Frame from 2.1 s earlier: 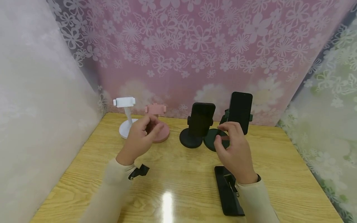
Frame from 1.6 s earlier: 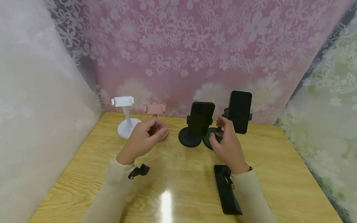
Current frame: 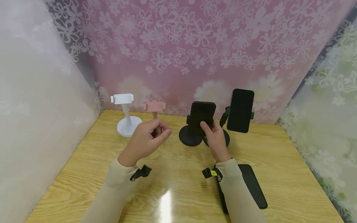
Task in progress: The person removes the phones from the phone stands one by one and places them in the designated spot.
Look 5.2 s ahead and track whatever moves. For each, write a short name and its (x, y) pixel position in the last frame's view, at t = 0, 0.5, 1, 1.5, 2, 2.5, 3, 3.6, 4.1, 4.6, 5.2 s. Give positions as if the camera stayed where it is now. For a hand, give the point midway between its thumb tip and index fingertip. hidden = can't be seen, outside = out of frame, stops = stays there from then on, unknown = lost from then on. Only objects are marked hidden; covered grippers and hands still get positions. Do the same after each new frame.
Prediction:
black phone with dark edges: (201, 118) (192, 122) (192, 123) (193, 125) (188, 131) (181, 142) (182, 156) (182, 157) (183, 155) (184, 159) (183, 161)
black phone stand: (190, 134) (190, 143) (192, 148) (190, 161) (185, 163) (170, 164) (169, 171) (166, 172) (165, 170) (165, 173) (166, 175)
left hand: (174, 133) (174, 134) (173, 133) (172, 132) (174, 136) (166, 148) (170, 161) (170, 160) (168, 155) (171, 158) (170, 162)
right hand: (206, 119) (197, 128) (197, 129) (199, 129) (194, 133) (187, 142) (189, 159) (198, 156) (198, 152) (202, 155) (199, 159)

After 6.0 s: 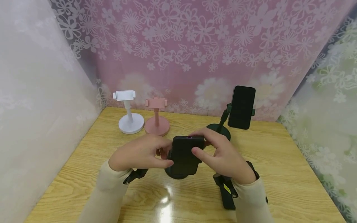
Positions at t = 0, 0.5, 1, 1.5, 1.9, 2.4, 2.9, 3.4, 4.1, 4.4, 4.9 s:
black phone with dark edges: (186, 156) (187, 153) (186, 154) (187, 155) (187, 154) (187, 154) (184, 153) (183, 144) (185, 135) (187, 138) (186, 149)
black phone stand: (171, 169) (173, 169) (171, 168) (171, 169) (172, 170) (170, 169) (169, 167) (174, 165) (178, 157) stops
left hand: (173, 161) (175, 158) (175, 158) (175, 159) (177, 155) (176, 156) (177, 156) (180, 152) (185, 142) stops
right hand: (194, 145) (195, 147) (194, 142) (196, 143) (194, 143) (194, 141) (195, 133) (184, 135) (186, 127) stops

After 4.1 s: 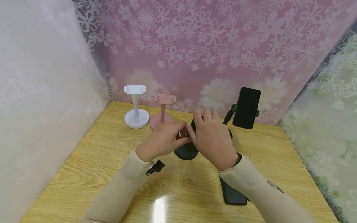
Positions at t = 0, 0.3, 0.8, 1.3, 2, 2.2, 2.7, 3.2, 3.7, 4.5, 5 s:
black phone with dark edges: (194, 130) (196, 133) (194, 144) (196, 143) (196, 139) (195, 140) (194, 141) (197, 146) (196, 148) stops
black phone stand: (186, 151) (186, 151) (185, 151) (185, 153) (184, 152) (184, 153) (184, 153) (182, 153) (181, 153) stops
left hand: (193, 137) (192, 138) (193, 137) (195, 136) (198, 140) (201, 138) (201, 140) (194, 142) stops
right hand: (196, 123) (195, 124) (197, 124) (199, 124) (198, 126) (196, 127) (197, 125) (198, 128) stops

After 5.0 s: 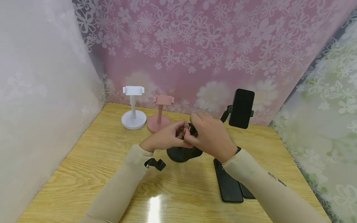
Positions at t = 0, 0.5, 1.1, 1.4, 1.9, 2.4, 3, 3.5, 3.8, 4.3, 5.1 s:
black phone with dark edges: (193, 147) (196, 145) (198, 150) (203, 153) (221, 159) (253, 168) (277, 181) (274, 178) (271, 178) (268, 180) (268, 181)
black phone stand: (178, 152) (178, 152) (179, 149) (183, 145) (186, 145) stops
right hand: (196, 129) (196, 128) (198, 137) (200, 139) (218, 147) (256, 156) (273, 167) (264, 162) (258, 160) (251, 160) (250, 160)

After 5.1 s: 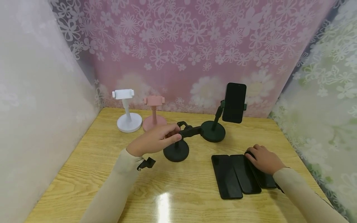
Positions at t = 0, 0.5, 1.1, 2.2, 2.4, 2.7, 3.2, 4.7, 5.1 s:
black phone with dark edges: (264, 175) (267, 159) stops
black phone stand: (179, 143) (180, 144) (180, 142) (181, 135) (183, 131) (182, 126) (183, 121) stops
left hand: (185, 137) (186, 138) (186, 137) (185, 127) (185, 122) (182, 117) (182, 113) (173, 125) (174, 126)
right hand: (248, 154) (238, 130) (211, 120) (214, 120) (214, 119) (214, 119) (215, 118) (247, 105) (245, 107)

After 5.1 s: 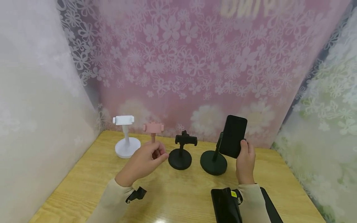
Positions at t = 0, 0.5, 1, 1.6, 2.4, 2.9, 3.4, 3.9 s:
dark green phone stand: (216, 154) (216, 157) (215, 158) (218, 156) (207, 171) (189, 187) (172, 188) (165, 188)
black phone with light edges: (233, 136) (232, 138) (232, 137) (238, 134) (230, 145) (204, 154) (187, 162) (179, 165)
right hand: (245, 139) (244, 142) (244, 140) (249, 140) (246, 148) (220, 154) (202, 160) (194, 164)

